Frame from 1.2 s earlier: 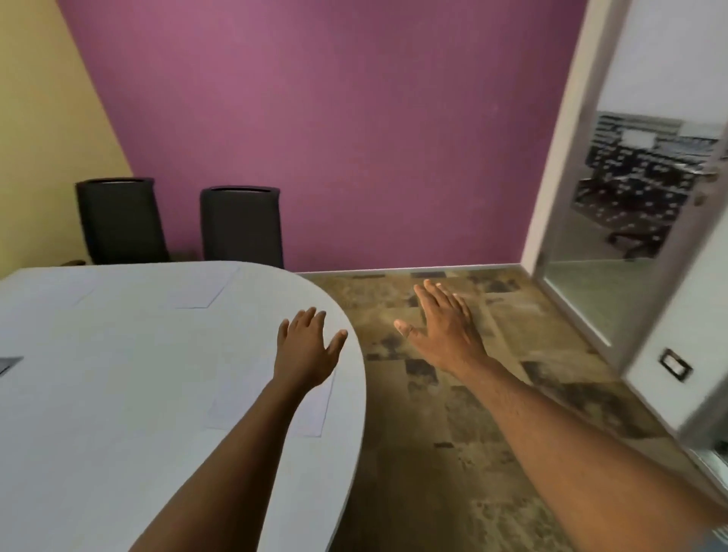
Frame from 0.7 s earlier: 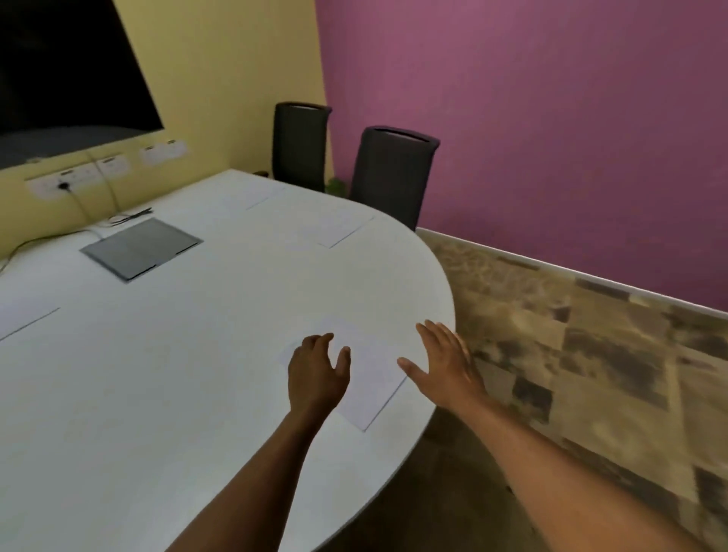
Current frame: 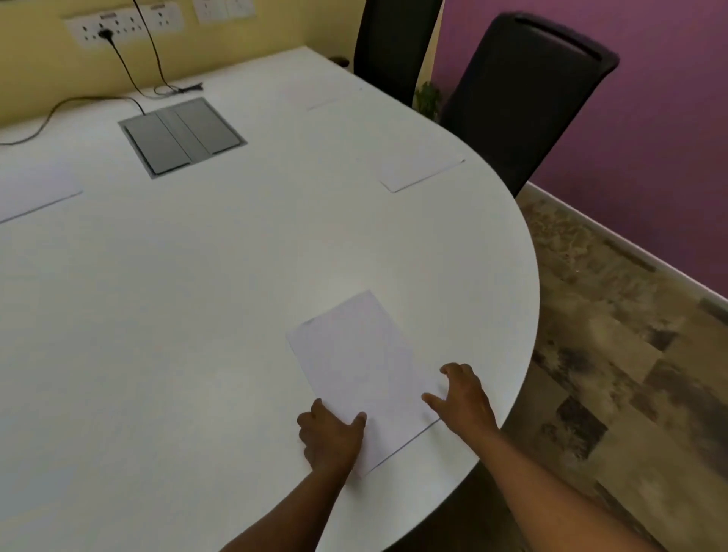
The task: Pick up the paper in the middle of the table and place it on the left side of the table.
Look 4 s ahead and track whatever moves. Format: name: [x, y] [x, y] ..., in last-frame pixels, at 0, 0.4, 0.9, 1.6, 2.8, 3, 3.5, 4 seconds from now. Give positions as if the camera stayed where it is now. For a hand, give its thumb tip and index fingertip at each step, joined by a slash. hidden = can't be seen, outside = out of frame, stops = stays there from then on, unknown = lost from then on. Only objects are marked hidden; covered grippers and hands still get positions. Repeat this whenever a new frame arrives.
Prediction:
white sheet of paper: [365, 379] [368, 373] [372, 374] [195, 482] [9, 364] [31, 369] [53, 381] [48, 366]
left hand: [367, 413]/[320, 405] [378, 413]/[322, 404] [343, 428]/[334, 411] outside outside outside outside [15, 383]/[8, 358]
right hand: [423, 394]/[442, 370] [421, 395]/[439, 369] [423, 391]/[427, 380] [263, 494]/[255, 445] outside/[3, 388] outside/[20, 391] outside/[30, 403] [49, 402]/[87, 362]

